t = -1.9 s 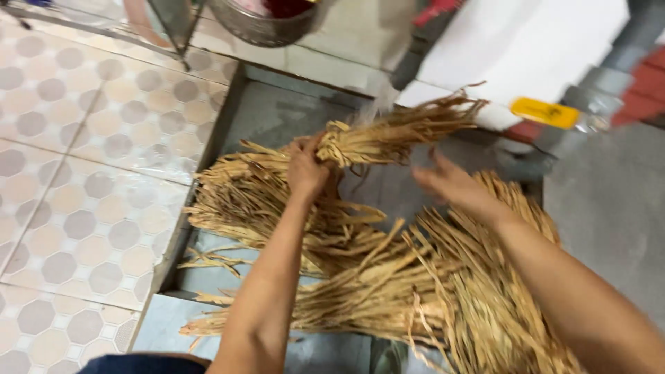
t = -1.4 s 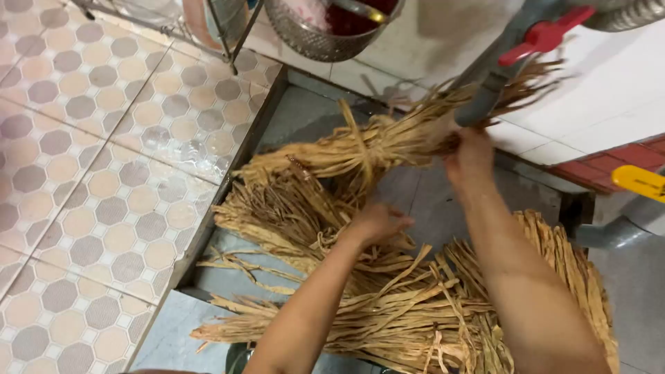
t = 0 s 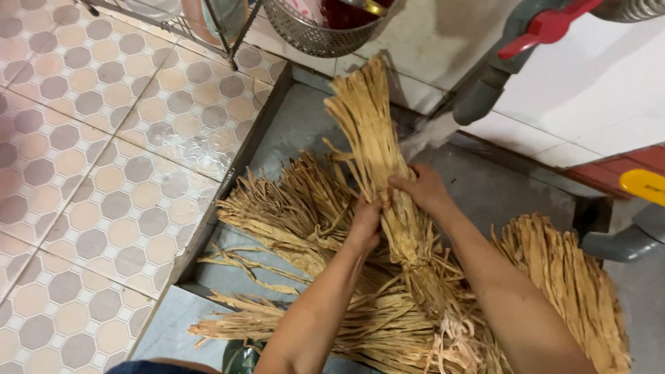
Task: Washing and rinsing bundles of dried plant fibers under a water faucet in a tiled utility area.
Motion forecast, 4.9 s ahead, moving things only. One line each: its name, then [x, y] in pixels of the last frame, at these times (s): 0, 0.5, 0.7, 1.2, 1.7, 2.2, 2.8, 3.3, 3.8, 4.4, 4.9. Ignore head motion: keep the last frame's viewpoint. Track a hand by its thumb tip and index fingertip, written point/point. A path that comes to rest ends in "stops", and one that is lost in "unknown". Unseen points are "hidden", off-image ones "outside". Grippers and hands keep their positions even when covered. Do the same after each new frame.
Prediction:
tied bundle of golden dried fibers: [400, 213] [409, 210] [409, 211] [420, 215] [409, 178] [399, 140] [434, 157] [529, 239] outside [590, 367] [535, 335]
tied bundle of tan dried fibers: [312, 213] [312, 213] [312, 213] [312, 213] [312, 213] [312, 213] [319, 229] [329, 241] [230, 103] [355, 183] [415, 181]
left hand: [392, 192]/[377, 185] [390, 190]/[386, 183] [392, 195]/[379, 192] [394, 186]/[391, 194] [365, 160]/[372, 160] [371, 233]/[362, 213] [312, 274]/[328, 237] [334, 255]/[328, 239] [260, 176]/[219, 153] [378, 185]/[377, 190] [426, 177]/[433, 184]
right hand: [391, 180]/[415, 165] [396, 169]/[414, 158] [400, 172]/[407, 162] [409, 169]/[427, 156] [421, 193]/[439, 160] [399, 144]/[432, 110] [439, 175]/[465, 141] [557, 251]/[580, 223] outside outside unknown

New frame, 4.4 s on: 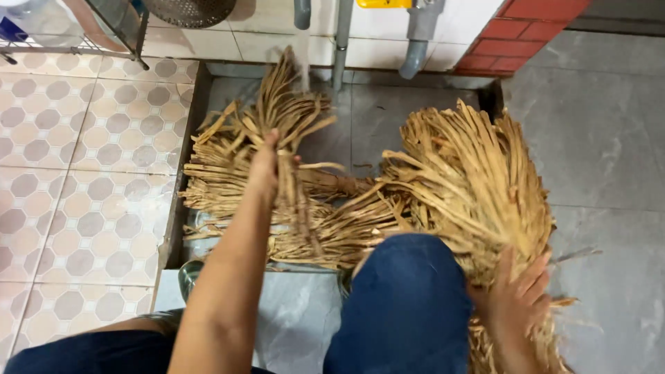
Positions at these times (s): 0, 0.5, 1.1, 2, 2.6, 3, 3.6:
tied bundle of golden dried fibers: [494, 218] [450, 212] stops
tied bundle of tan dried fibers: [275, 145] [323, 128] [324, 140] [330, 150] [327, 138] [309, 106] [303, 83]
left hand: [275, 130]/[284, 139] [317, 115]/[329, 121] [324, 148]/[334, 153] [313, 157]/[322, 156] [285, 110]/[292, 117] [297, 116]/[291, 123] [314, 115]/[297, 93]

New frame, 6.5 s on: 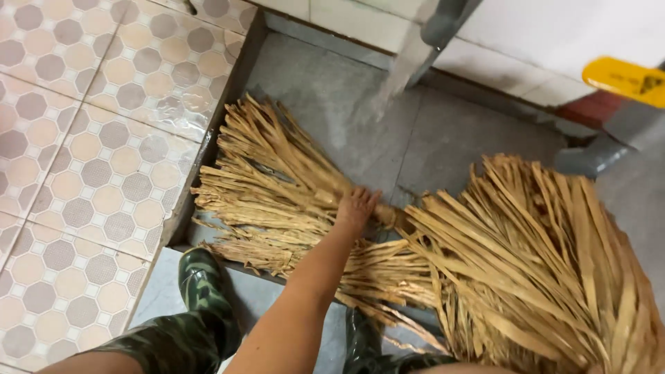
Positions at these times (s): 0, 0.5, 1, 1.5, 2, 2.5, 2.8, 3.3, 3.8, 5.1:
tied fiber bundle with dark brown tips: [327, 192] [340, 141] [398, 98] [365, 147] [366, 137] [366, 133] [416, 115] [417, 130] [444, 105] [556, 129]
thin tied bundle of dried fibers: [338, 275] [338, 275] [338, 275] [338, 275] [338, 275] [338, 275] [338, 275] [338, 275] [338, 275] [340, 247]
left hand: [359, 226]/[377, 190] [387, 127]/[368, 108] [401, 95]/[401, 60] [385, 141]/[374, 106] [386, 87]/[375, 81] [344, 71]/[354, 65] [353, 142]/[378, 155] [371, 108]/[380, 116] [393, 230]/[387, 213] [322, 251]/[329, 223]

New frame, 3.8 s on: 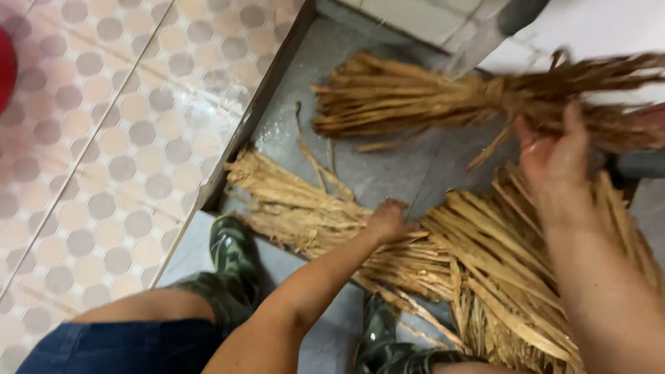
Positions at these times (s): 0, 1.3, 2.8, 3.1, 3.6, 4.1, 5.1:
tied fiber bundle with dark brown tips: [473, 99] [578, 130] [608, 210] stops
thin tied bundle of dried fibers: [348, 249] [353, 231] [423, 99] [430, 21] [427, 60] [456, 91] [461, 100]
tied fiber bundle with pinkish tips: [322, 208] [322, 208] [322, 208] [322, 208] [322, 208] [334, 175] [332, 202]
left hand: [405, 219]/[400, 202] [333, 234]/[342, 208] [402, 116]/[396, 109] [427, 96]/[426, 92] [423, 133]/[421, 124] [342, 176]/[330, 152] [350, 198]/[351, 179]
right hand: [574, 103]/[560, 97] outside [445, 138]/[451, 118] [456, 57]/[452, 59] [462, 90]/[454, 83] [479, 128]/[507, 90] [469, 138]/[491, 98]

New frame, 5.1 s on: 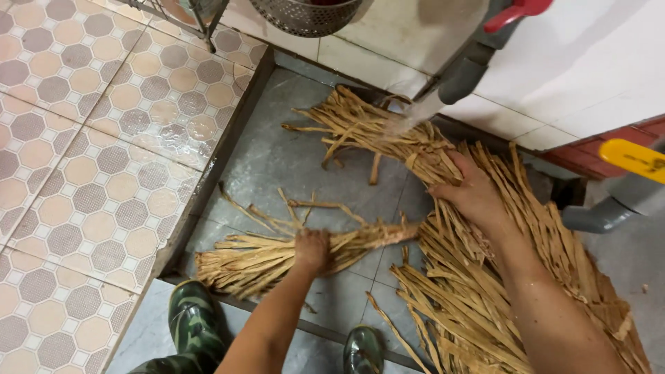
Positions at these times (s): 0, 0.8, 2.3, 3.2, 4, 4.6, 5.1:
thin tied bundle of dried fibers: [421, 156] [581, 283] [541, 224] stops
tied fiber bundle with pinkish tips: [306, 252] [348, 185] [411, 200] [396, 200] [388, 186] [403, 212] [408, 210]
left hand: [325, 245]/[324, 225] [312, 179]/[324, 166] [367, 143]/[378, 138] [377, 172]/[380, 162] [368, 153]/[371, 154] [373, 167]/[382, 159] [355, 172]/[378, 154]
right hand: [432, 191]/[447, 153] [592, 311]/[606, 282] [463, 249]/[469, 213] [381, 146]/[386, 134] [384, 157]/[387, 152] [385, 135]/[391, 137] [387, 146]/[392, 134]

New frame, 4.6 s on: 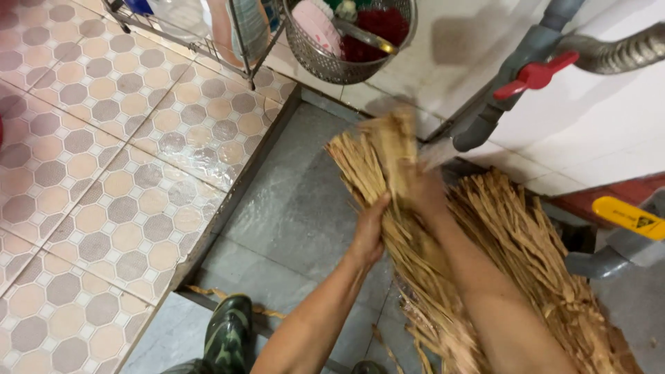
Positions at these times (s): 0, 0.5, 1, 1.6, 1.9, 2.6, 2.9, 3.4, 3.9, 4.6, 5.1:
tied fiber bundle with pinkish tips: [410, 239] [415, 238] [412, 244] [409, 244] [402, 221] [365, 194] [366, 194] [383, 180] [389, 173] [372, 186] [383, 166]
left hand: [385, 195]/[393, 187] [367, 197]/[390, 183] [386, 188]/[396, 189] [359, 175]/[386, 180] [343, 163]/[371, 160] [353, 202]/[361, 189] [360, 194]/[381, 190] [342, 161]/[358, 157] [376, 173]/[390, 176] [373, 176]/[376, 175] [353, 157]/[360, 153]
right hand: [398, 166]/[403, 168] [398, 176]/[404, 165] [384, 177]/[385, 179] [409, 174]/[408, 171] [391, 194]/[395, 187] [352, 197]/[350, 176] [360, 193]/[364, 168] [419, 162]/[425, 154] [410, 169]/[407, 162] [387, 180]/[388, 173] [418, 163]/[419, 159]

